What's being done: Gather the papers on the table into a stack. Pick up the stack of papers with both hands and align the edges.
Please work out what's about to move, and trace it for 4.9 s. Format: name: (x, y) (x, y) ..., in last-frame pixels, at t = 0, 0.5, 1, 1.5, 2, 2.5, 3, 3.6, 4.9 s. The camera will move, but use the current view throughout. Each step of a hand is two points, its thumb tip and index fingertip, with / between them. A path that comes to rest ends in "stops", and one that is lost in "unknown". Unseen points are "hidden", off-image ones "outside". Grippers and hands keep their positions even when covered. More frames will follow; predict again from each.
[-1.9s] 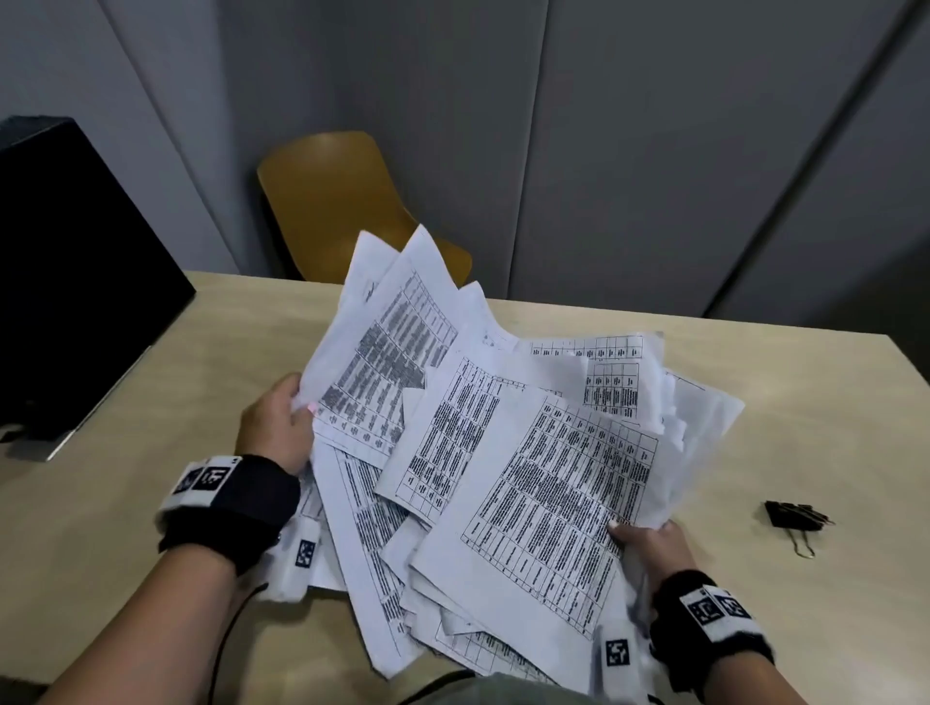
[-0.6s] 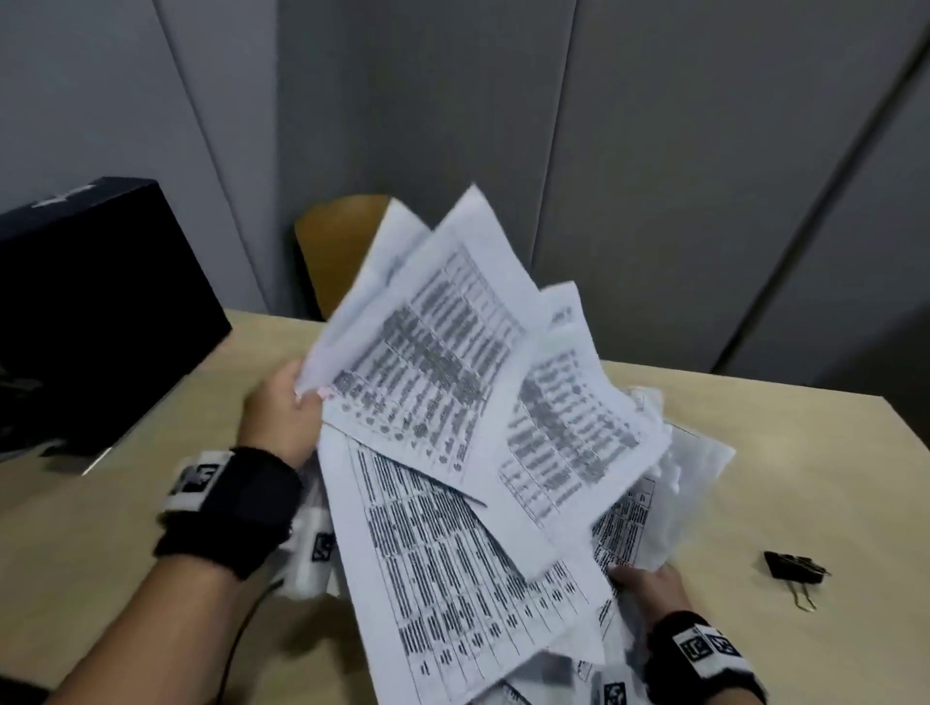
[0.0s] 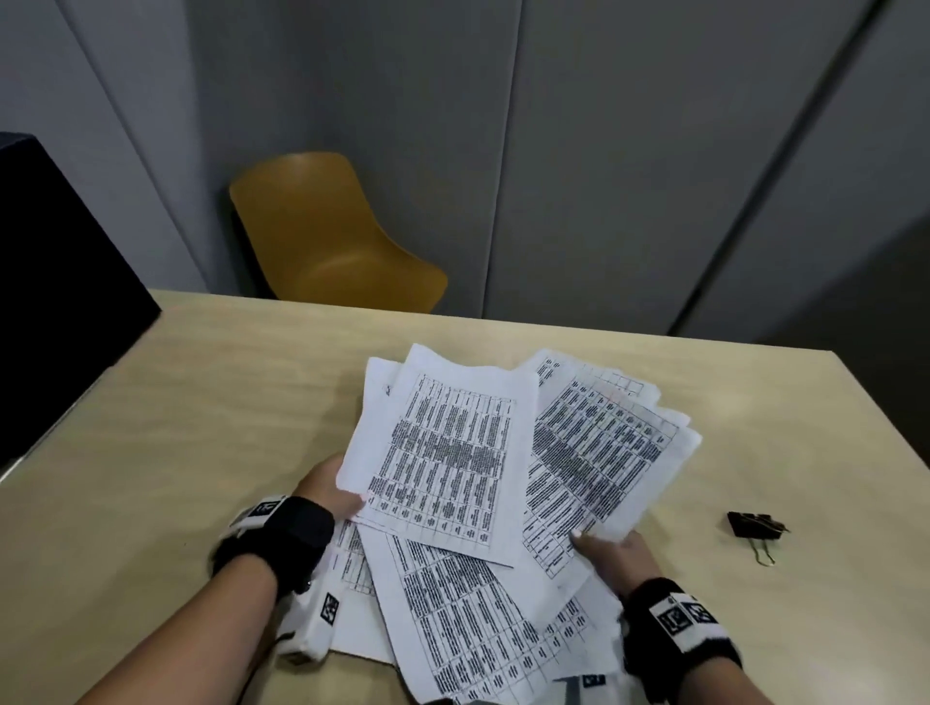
stack of printed papers: (494, 516) (496, 511) (507, 482) (494, 397) (487, 377) (475, 403) (482, 394) (468, 424) (469, 444)
left hand: (358, 502)/(358, 468) (403, 499)/(395, 453) (424, 473)/(408, 471) (378, 439)/(368, 411) (374, 423)/(362, 393) (400, 463)/(381, 412) (370, 441)/(366, 401) (398, 462)/(391, 393) (390, 437)/(373, 399)
right hand: (569, 528)/(582, 539) (562, 547)/(568, 541) (553, 559)/(567, 571) (559, 478)/(567, 484) (557, 441)/(569, 409) (540, 462)/(555, 416) (568, 462)/(587, 415) (538, 454)/(562, 401) (551, 475)/(557, 427)

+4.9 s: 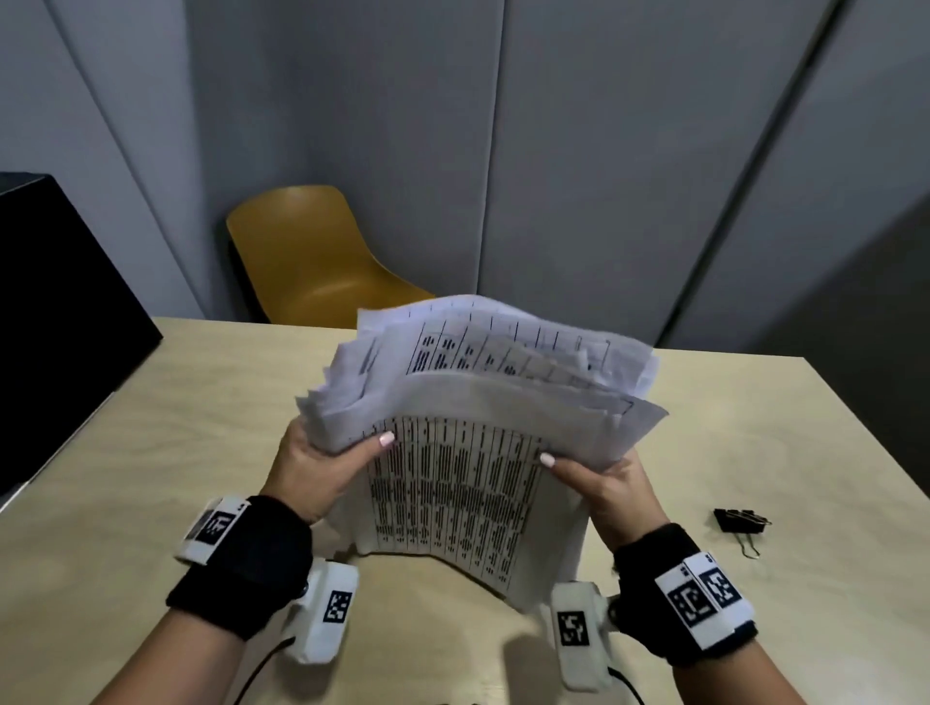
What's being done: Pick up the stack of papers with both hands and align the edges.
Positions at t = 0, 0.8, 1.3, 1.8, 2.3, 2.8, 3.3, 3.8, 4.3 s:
stack of printed papers: (468, 443) (470, 468) (461, 441) (450, 458) (448, 459) (439, 460) (448, 463) (464, 466) (461, 460)
left hand: (395, 441)/(378, 405) (404, 482)/(374, 378) (400, 424)/(370, 385) (371, 404)/(366, 343) (374, 427)/(349, 346) (346, 406)/(319, 351) (391, 446)/(376, 416) (403, 473)/(369, 376) (416, 453)/(400, 428)
right hand: (544, 466)/(548, 427) (551, 450)/(590, 366) (530, 447)/(546, 414) (524, 420)/(544, 354) (525, 437)/(522, 379) (528, 442)/(528, 375) (517, 454)/(511, 433) (529, 476)/(545, 409) (505, 468)/(517, 448)

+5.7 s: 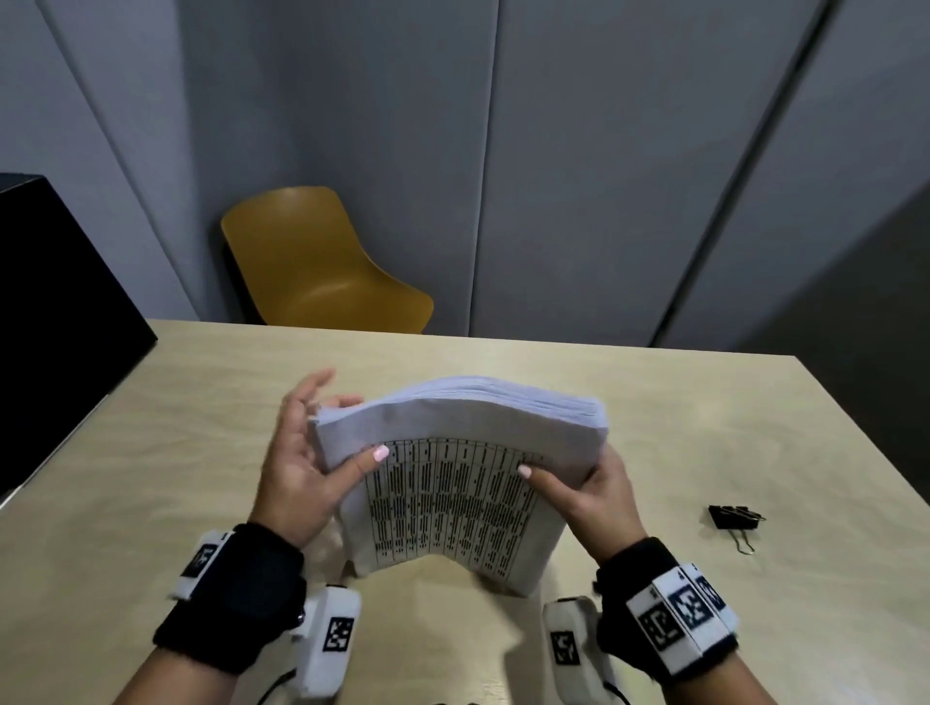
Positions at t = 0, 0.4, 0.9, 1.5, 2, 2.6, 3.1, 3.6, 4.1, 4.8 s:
stack of printed papers: (456, 480) (461, 477) (459, 472) (438, 413) (451, 490) (459, 469) (448, 472) (446, 461) stops
left hand: (394, 458)/(346, 378) (412, 491)/(389, 434) (396, 480)/(387, 464) (405, 457)/(398, 448) (367, 481)/(366, 459) (371, 459)/(365, 441) (355, 430)/(349, 419) (316, 403)/(332, 430) (330, 402)/(334, 407) (354, 455)/(348, 443)
right hand: (520, 471)/(540, 413) (520, 483)/(533, 446) (518, 493)/(519, 473) (527, 467)/(524, 444) (537, 494)/(538, 483) (552, 477)/(555, 453) (540, 461)/(564, 422) (559, 431)/(564, 418) (569, 430)/(604, 408) (529, 480)/(533, 456)

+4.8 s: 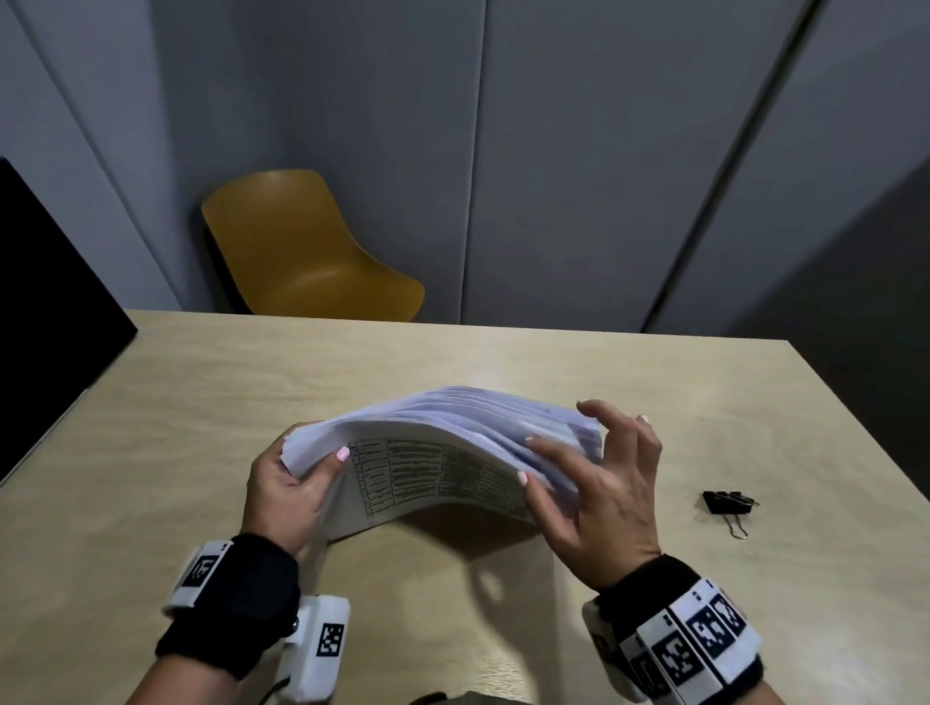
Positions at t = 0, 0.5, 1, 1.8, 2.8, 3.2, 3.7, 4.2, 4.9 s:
stack of printed papers: (439, 458) (434, 455) (434, 458) (446, 458) (446, 462) (443, 458) (452, 465) (451, 474) (482, 396)
left hand: (346, 450)/(339, 438) (347, 451)/(340, 441) (347, 451)/(340, 442) (355, 443)/(339, 422) (332, 442)/(341, 393) (365, 463)/(358, 445) (363, 479)/(354, 461) (377, 496)/(363, 486) (307, 455)/(334, 435)
right hand: (526, 473)/(529, 448) (498, 486)/(497, 444) (516, 478)/(539, 469) (554, 433)/(550, 417) (556, 461)/(551, 403) (525, 490)/(531, 459) (536, 502)/(541, 478) (530, 518)/(534, 500) (544, 435)/(552, 419)

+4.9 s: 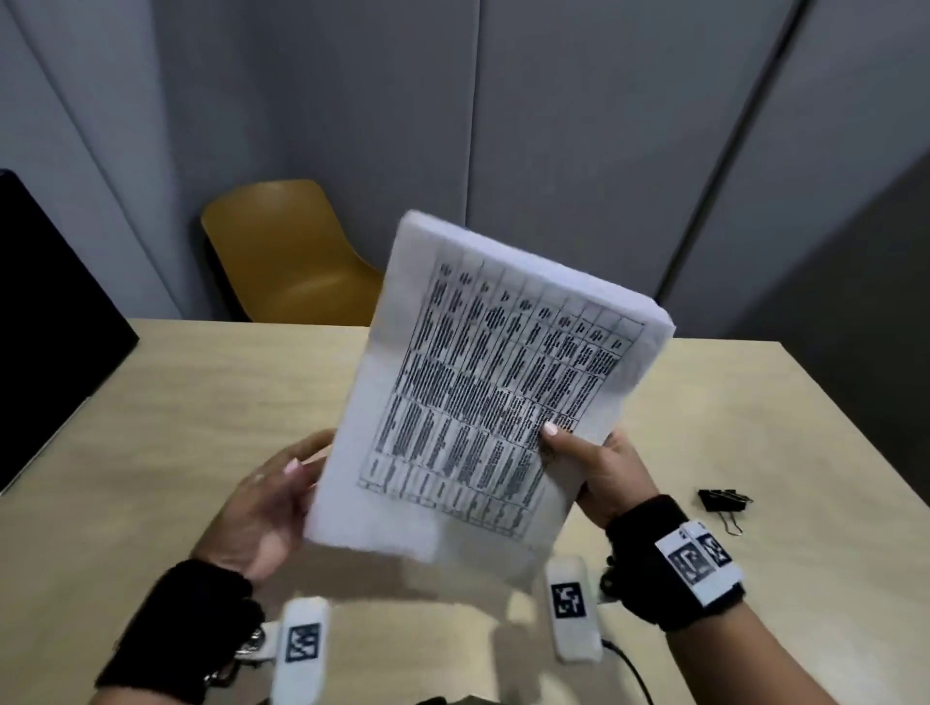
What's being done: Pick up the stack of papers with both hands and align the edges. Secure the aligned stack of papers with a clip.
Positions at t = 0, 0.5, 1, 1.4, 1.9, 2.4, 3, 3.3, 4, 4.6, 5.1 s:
stack of printed papers: (480, 395) (467, 448) (461, 450) (465, 451) (463, 461) (464, 446) (466, 460) (465, 463) (459, 554) stops
black binder clip: (724, 501) (724, 501) (724, 501) (724, 501) (724, 501) (724, 501) (724, 501) (724, 501) (724, 501) (721, 500) (511, 547)
left hand: (310, 455)/(336, 436) (400, 454)/(391, 415) (373, 421)/(318, 345) (348, 397)/(374, 354) (357, 397)/(356, 357) (413, 446)/(397, 416) (405, 471)/(390, 436) (414, 493)/(411, 477) (413, 566)/(401, 551) (414, 573)/(402, 554) (415, 574)/(405, 556)
right hand: (540, 432)/(548, 418) (516, 454)/(527, 425) (538, 430)/(618, 349) (583, 408)/(565, 356) (585, 396)/(595, 366) (523, 459)/(524, 437) (509, 488)/(515, 481) (517, 521)/(508, 510) (567, 542)/(579, 550) (734, 507)/(712, 512) (513, 534)/(515, 544)

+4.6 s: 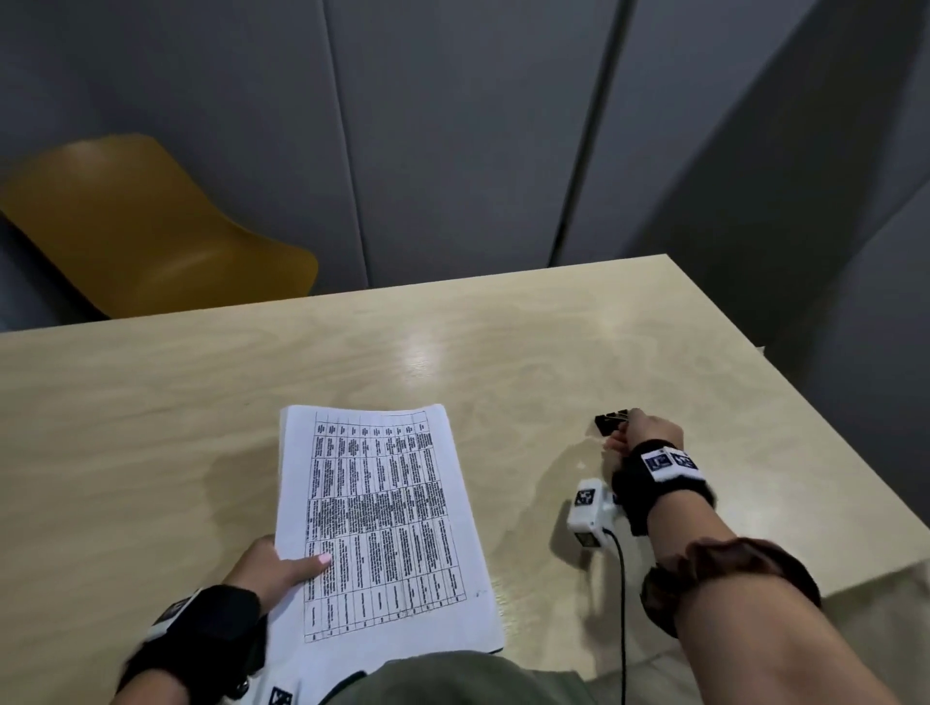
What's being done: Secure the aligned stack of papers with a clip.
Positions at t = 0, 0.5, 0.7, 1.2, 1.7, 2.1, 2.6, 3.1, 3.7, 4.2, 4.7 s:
stack of printed papers: (378, 531) (374, 530) (378, 531) (378, 535) (377, 532) (377, 533) (386, 534) (384, 536) (376, 547) (375, 549) (373, 557)
black binder clip: (612, 423) (388, 531) (399, 525) (379, 555) (386, 546) (373, 479) (323, 406) (311, 408) (325, 417) (338, 425) (318, 450)
left hand: (328, 562)/(316, 544) (328, 563)/(319, 545) (328, 564)/(317, 547) (335, 567)/(324, 550) (336, 564)/(325, 547) (335, 568)/(322, 555) (332, 565)/(314, 573) (331, 567)/(305, 575) (331, 567)/(308, 572) (341, 438)/(349, 425) (330, 450)/(336, 433)
right hand: (631, 422)/(613, 431) (422, 499)/(426, 509) (435, 502)/(448, 503) (407, 505)/(412, 474) (424, 506)/(443, 498) (424, 466)/(430, 427) (388, 390)/(386, 362) (384, 396)/(381, 367) (398, 423)/(356, 376) (384, 410)/(361, 379) (377, 437)/(362, 399)

